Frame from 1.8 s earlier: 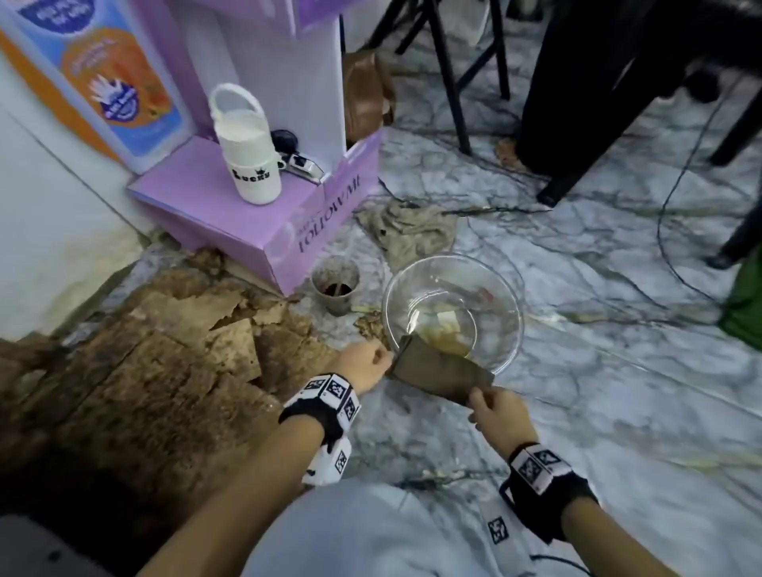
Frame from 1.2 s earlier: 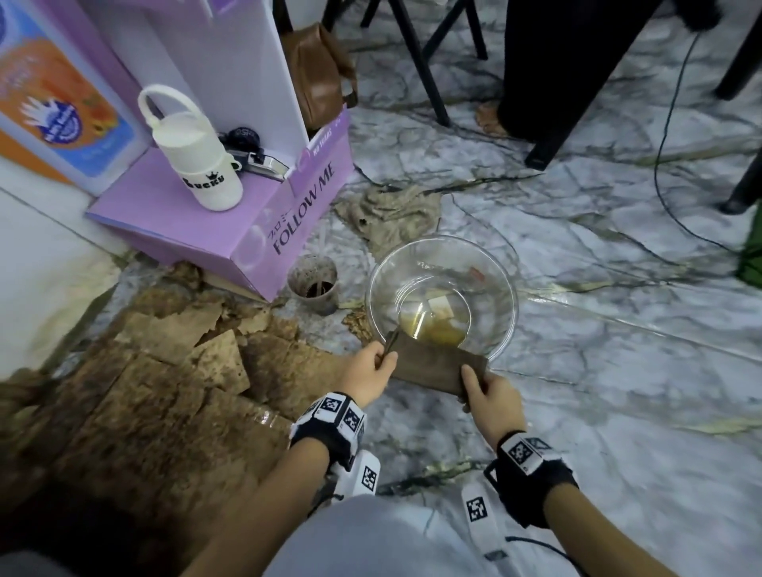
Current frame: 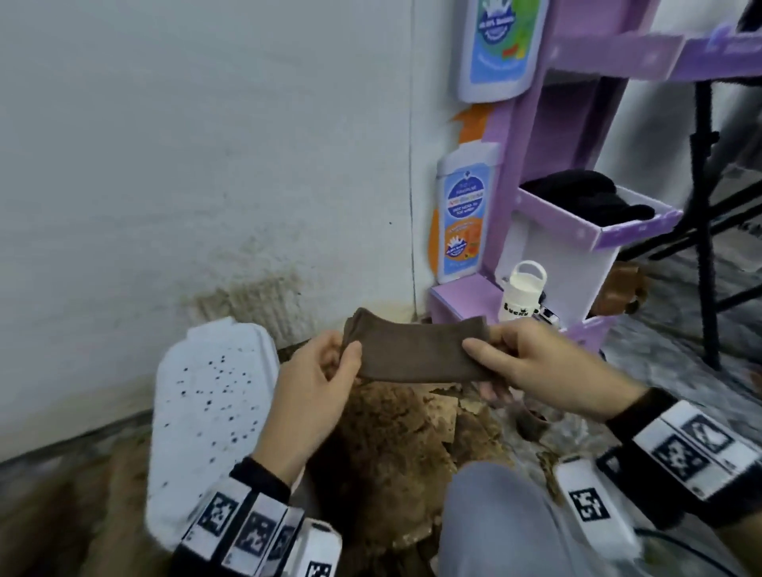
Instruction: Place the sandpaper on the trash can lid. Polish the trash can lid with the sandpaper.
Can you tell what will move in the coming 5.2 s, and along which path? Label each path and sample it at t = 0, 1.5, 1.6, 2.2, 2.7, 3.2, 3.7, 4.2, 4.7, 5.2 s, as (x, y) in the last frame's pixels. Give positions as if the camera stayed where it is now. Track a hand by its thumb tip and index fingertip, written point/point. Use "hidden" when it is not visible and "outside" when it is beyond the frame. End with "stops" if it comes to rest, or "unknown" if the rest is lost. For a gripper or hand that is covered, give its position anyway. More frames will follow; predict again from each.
brown folded sandpaper: (417, 351) (230, 438) (231, 436) (233, 413) (237, 417) (243, 378) (244, 428) (243, 341) (241, 420) (246, 358)
left hand: (357, 342)/(358, 363) (175, 426)/(169, 407) (163, 446)/(149, 419) (209, 509)/(140, 434) (210, 507)/(141, 432) (212, 506)/(149, 429) stops
right hand: (462, 341)/(485, 373) (219, 468)/(222, 410) (216, 464)/(220, 403) (214, 433)/(225, 379) (217, 438)/(229, 381) (227, 396)/(222, 357) (225, 455)/(227, 399) (220, 355)/(228, 322) (226, 445)/(227, 394) (221, 371)/(230, 338)

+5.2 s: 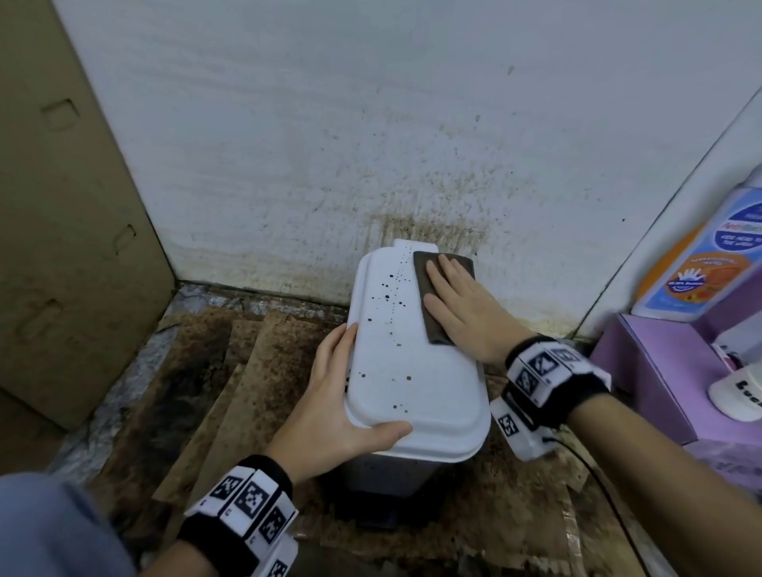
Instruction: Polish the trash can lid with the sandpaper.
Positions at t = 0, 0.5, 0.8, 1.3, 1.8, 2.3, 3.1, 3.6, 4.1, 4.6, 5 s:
brown folded sandpaper: (446, 295) (448, 288) (457, 353) (437, 273) (454, 321) (451, 345) (450, 304) (456, 390) (443, 276) (457, 331) (456, 358)
right hand: (425, 296)/(433, 267) (431, 292)/(434, 259) (446, 363)/(443, 318) (423, 271)/(430, 244) (438, 328)/(439, 296) (430, 350)/(436, 306) (432, 311)/(446, 271) (443, 415)/(458, 344) (427, 280)/(438, 247) (437, 344)/(444, 298) (436, 371)/(445, 315)

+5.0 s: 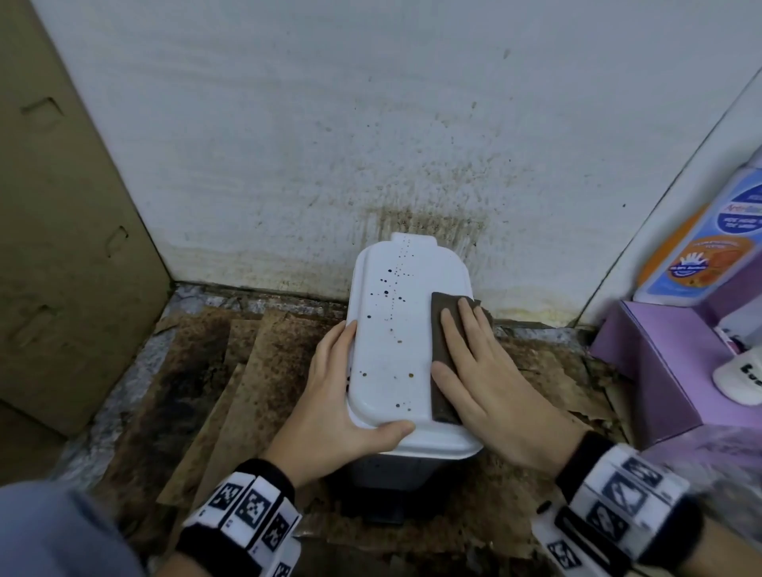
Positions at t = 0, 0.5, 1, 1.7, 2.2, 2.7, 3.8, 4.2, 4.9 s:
brown folded sandpaper: (460, 352) (445, 272) (464, 393) (445, 275) (455, 314) (455, 366) (379, 357) (402, 359) (398, 361)
left hand: (410, 428)/(359, 319) (411, 426)/(362, 317) (410, 429)/(361, 320) (410, 425)/(360, 317) (411, 426)/(361, 319) (406, 432)/(352, 317) (385, 476)/(325, 313) (422, 367)/(400, 316) (419, 378)/(367, 306)
right hand: (439, 366)/(447, 308) (434, 277)/(440, 243) (450, 423)/(453, 352) (421, 270)/(433, 249) (434, 320)/(441, 278) (433, 379)/(438, 323) (361, 346)/(374, 301) (460, 367)/(478, 325) (458, 369)/(479, 325)

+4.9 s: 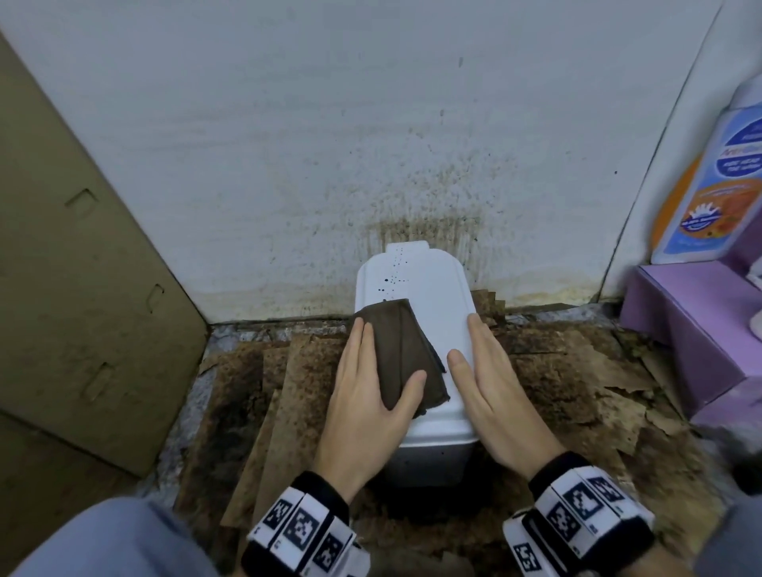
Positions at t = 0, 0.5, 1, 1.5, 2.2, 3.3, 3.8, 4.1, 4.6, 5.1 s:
brown folded sandpaper: (399, 357) (403, 360) (398, 282) (396, 285) (397, 284) (396, 357) (401, 278) (404, 263) (400, 335) (410, 273)
left hand: (419, 369)/(365, 313) (410, 362)/(378, 313) (403, 287)/(378, 259) (400, 295)/(390, 261) (405, 292)/(395, 258) (409, 375)/(397, 316) (408, 283)/(396, 255) (412, 265)/(400, 236) (412, 355)/(404, 302) (427, 272)/(408, 250)

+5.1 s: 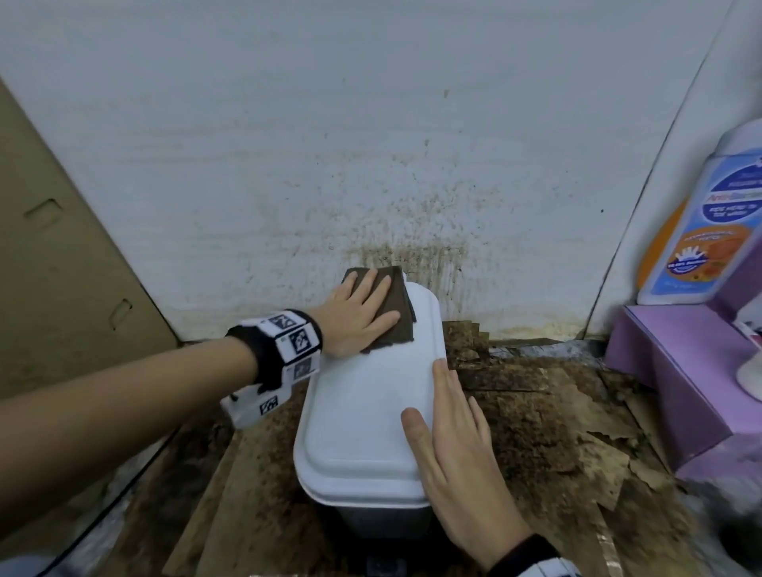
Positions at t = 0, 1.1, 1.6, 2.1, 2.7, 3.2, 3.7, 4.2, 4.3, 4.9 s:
brown folded sandpaper: (381, 308) (380, 369) (356, 386) (350, 419) (360, 329) (354, 402) (412, 388) (400, 399) (399, 393) (394, 305)
left hand: (396, 310)/(382, 282) (394, 388)/(391, 332) (372, 406)/(343, 344) (362, 441)/(330, 370) (368, 343)/(339, 300) (369, 424)/(347, 357) (438, 415)/(423, 355) (329, 378)/(340, 356) (333, 390)/(337, 356) (346, 402)/(334, 351)
right hand: (412, 412)/(438, 356) (390, 436)/(437, 355) (396, 436)/(442, 356) (398, 431)/(444, 356) (400, 430)/(442, 356) (419, 418)/(464, 357) (466, 388)/(467, 347) (387, 388)/(398, 344) (367, 404)/(388, 353) (371, 315)/(375, 276)

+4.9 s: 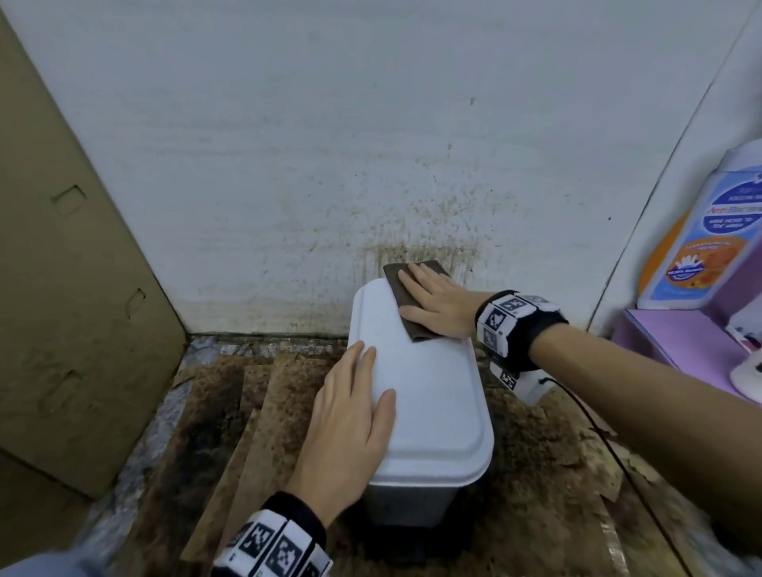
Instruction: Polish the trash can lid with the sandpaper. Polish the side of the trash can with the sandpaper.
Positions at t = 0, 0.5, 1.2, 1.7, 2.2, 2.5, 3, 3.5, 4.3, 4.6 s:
brown folded sandpaper: (421, 300) (447, 358) (475, 407) (444, 410) (402, 408) (384, 404) (375, 405) (401, 433) (416, 456) (387, 425)
gray trash can with white lid: (417, 393) (417, 393) (417, 393) (387, 396) (361, 394) (360, 393) (347, 394) stops
left hand: (389, 388)/(373, 340) (392, 391)/(375, 346) (392, 393)/(374, 347) (401, 391)/(397, 358) (354, 369)/(347, 343) (351, 376)/(336, 329) (332, 382)/(311, 333) (331, 380)/(312, 332) (318, 379)/(305, 334) (327, 381)/(310, 334)
right hand: (401, 308)/(402, 272) (426, 373)/(428, 322) (491, 403)/(485, 371) (440, 399)/(449, 364) (408, 410)/(404, 370) (403, 395)/(392, 362) (375, 419)/(378, 382) (400, 436)/(404, 405) (416, 459)/(422, 432) (385, 435)/(386, 398)

